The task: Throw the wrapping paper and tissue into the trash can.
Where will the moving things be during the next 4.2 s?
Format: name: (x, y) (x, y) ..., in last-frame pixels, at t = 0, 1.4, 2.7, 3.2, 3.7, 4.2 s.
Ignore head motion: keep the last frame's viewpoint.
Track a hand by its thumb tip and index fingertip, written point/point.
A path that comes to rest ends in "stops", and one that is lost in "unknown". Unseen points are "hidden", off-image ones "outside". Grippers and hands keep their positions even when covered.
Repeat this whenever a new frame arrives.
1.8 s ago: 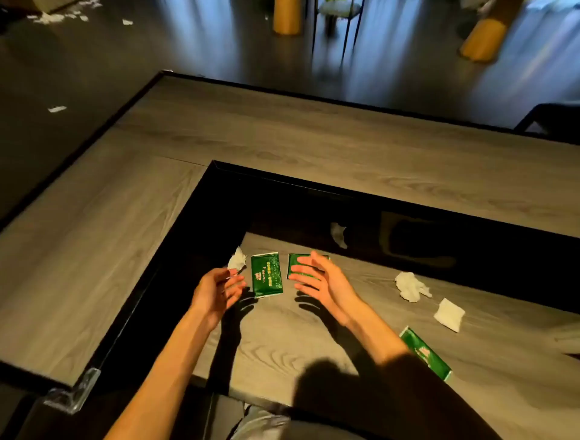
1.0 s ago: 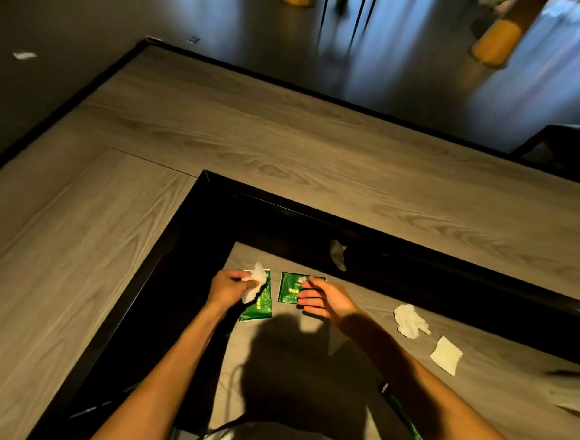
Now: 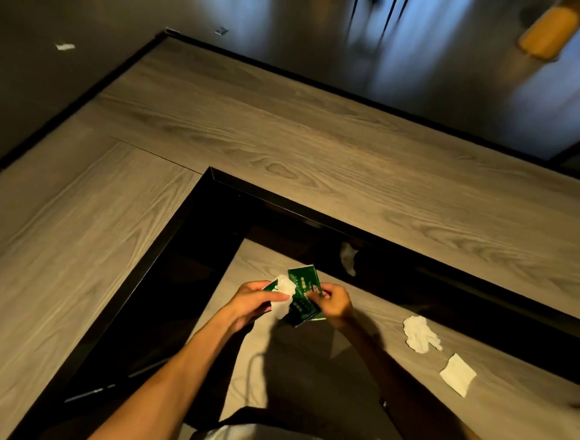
small crumpled white tissue: (283, 295) (383, 335) (424, 436) (428, 434) outside outside
green wrapper packet: (275, 292) (389, 346) outside outside (515, 439) outside
green wrapper packet: (305, 290) (394, 362) (426, 420) (429, 417) outside outside
green wrapper packet: (410, 425) (410, 425) outside outside outside outside
large crumpled white tissue: (420, 334) (420, 334) hidden hidden (470, 385) outside
flat white tissue: (458, 375) (458, 375) (458, 373) (457, 395) (499, 436) outside
left hand: (288, 301)/(286, 290) (391, 348)/(387, 330) (418, 436)/(438, 401) (424, 421)/(432, 395) (489, 426)/(487, 414) outside
right hand: (307, 295)/(307, 295) (410, 333)/(388, 346) (450, 381)/(465, 359) (447, 394)/(458, 389) outside/(499, 427) outside

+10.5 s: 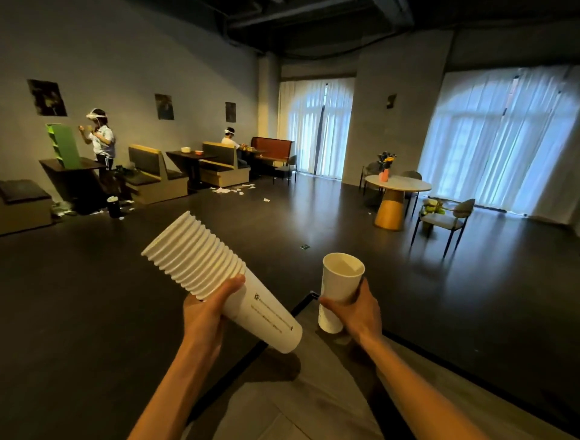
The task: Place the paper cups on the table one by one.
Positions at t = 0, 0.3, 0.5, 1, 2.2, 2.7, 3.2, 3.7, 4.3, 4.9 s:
stack of white paper cups: (222, 283) (221, 290) (228, 294) (251, 313) (217, 286) (243, 292) (309, 321) (298, 314) (264, 294) (320, 322)
white paper cup: (340, 290) (321, 283) (318, 278) (322, 274) stops
white paper cup: hidden hidden hidden hidden (361, 302) (359, 296) (372, 291) stops
white paper cup: hidden hidden hidden hidden hidden hidden hidden (360, 348) (404, 320) (417, 312)
left hand: (239, 285)/(223, 264) (240, 300)/(223, 276) (247, 297)/(230, 280) (260, 317)/(248, 298) (234, 295)/(226, 270) (259, 304)/(251, 279) (330, 340)/(311, 300) (321, 327)/(298, 299) (276, 299)/(282, 281) (320, 315)/(318, 297)
right hand: (320, 301)/(351, 277) (305, 299)/(332, 272) (304, 300)/(330, 271) (307, 333)/(305, 332) (341, 324)/(364, 302) (349, 339)/(371, 310) (355, 394)/(352, 345) (361, 374)/(361, 328) (383, 351)/(405, 323) (416, 363)/(416, 363)

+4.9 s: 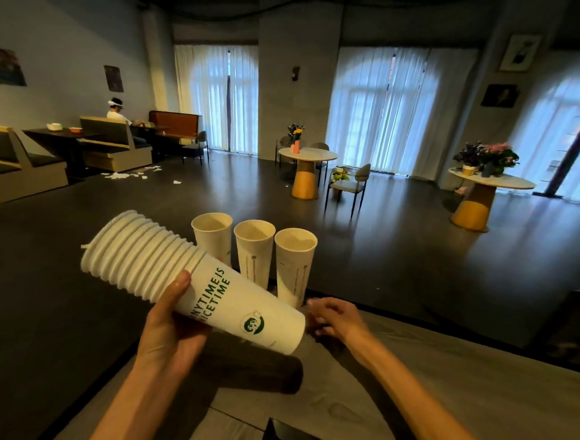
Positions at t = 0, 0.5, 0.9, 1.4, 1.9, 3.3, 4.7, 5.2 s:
stack of white paper cups: (190, 283) (290, 303) (203, 249) (230, 275) (351, 316) (308, 278) (459, 270) (359, 263)
white paper cup: hidden (346, 354) (362, 306) (346, 277) (381, 265) stops
white paper cup: hidden hidden hidden hidden hidden (407, 289) (559, 291) (559, 291)
white paper cup: hidden hidden hidden hidden hidden hidden (533, 392) (465, 311)
left hand: (194, 277)/(193, 258) (312, 305)/(290, 274) (215, 236)/(223, 227) (223, 261)/(221, 247) unknown
right hand: (306, 303)/(308, 305) (320, 368)/(313, 322) (337, 335)/(355, 294) (324, 306)/(343, 275) (388, 314)/(368, 336) (363, 314)/(385, 287) (458, 390)/(472, 322) (422, 311)/(466, 282)

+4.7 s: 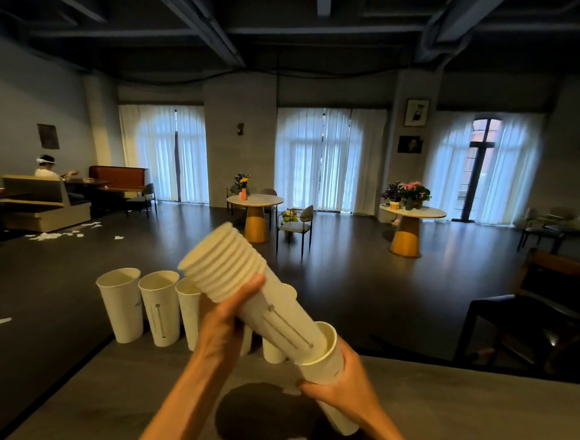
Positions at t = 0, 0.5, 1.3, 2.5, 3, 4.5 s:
stack of white paper cups: (254, 292) (211, 297) (265, 315) (260, 260) (269, 277) (481, 301)
white paper cup: (327, 374) (322, 327) stops
white paper cup: hidden hidden hidden (393, 380) (369, 336) (382, 326)
left hand: (268, 299)/(252, 268) (206, 268)/(197, 260) (274, 295)/(249, 272) (266, 235)/(244, 207) (275, 255)/(241, 234) (531, 310)/(463, 254)
right hand: (295, 387)/(310, 332) (295, 332)/(334, 302) (328, 354)/(364, 312) (361, 371)/(397, 340) (348, 331)/(376, 307) (456, 388)/(464, 338)

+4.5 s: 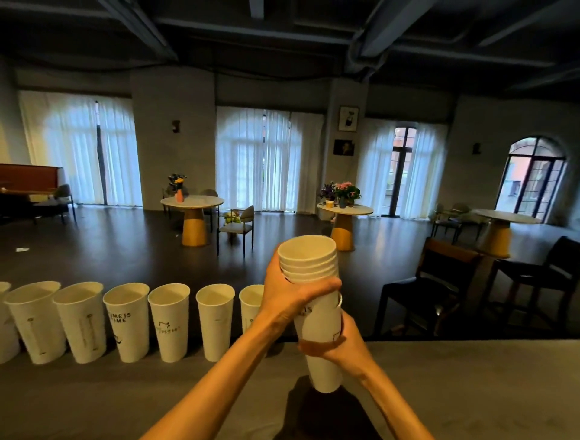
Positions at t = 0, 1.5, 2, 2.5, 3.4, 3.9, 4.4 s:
stack of white paper cups: (311, 281) (304, 266) (371, 290) (340, 242) (340, 244) (416, 284) (400, 248)
white paper cup: (324, 349) (306, 312) stops
white paper cup: hidden hidden (382, 317) (349, 314) (342, 324) (368, 315) (368, 315)
white paper cup: hidden hidden hidden hidden hidden (421, 306) (397, 312)
left hand: (339, 284)/(304, 245) (319, 244)/(283, 221) (396, 281)/(363, 241) (364, 237)/(320, 209) (365, 223)/(316, 205) (438, 269)/(408, 238) (428, 248)/(386, 221)
right hand: (301, 355)/(311, 313) (333, 342)/(346, 286) (361, 330)/(371, 301) (331, 326)/(343, 301) (342, 362)/(344, 319) (414, 325)/(413, 296) (390, 336)/(394, 316)

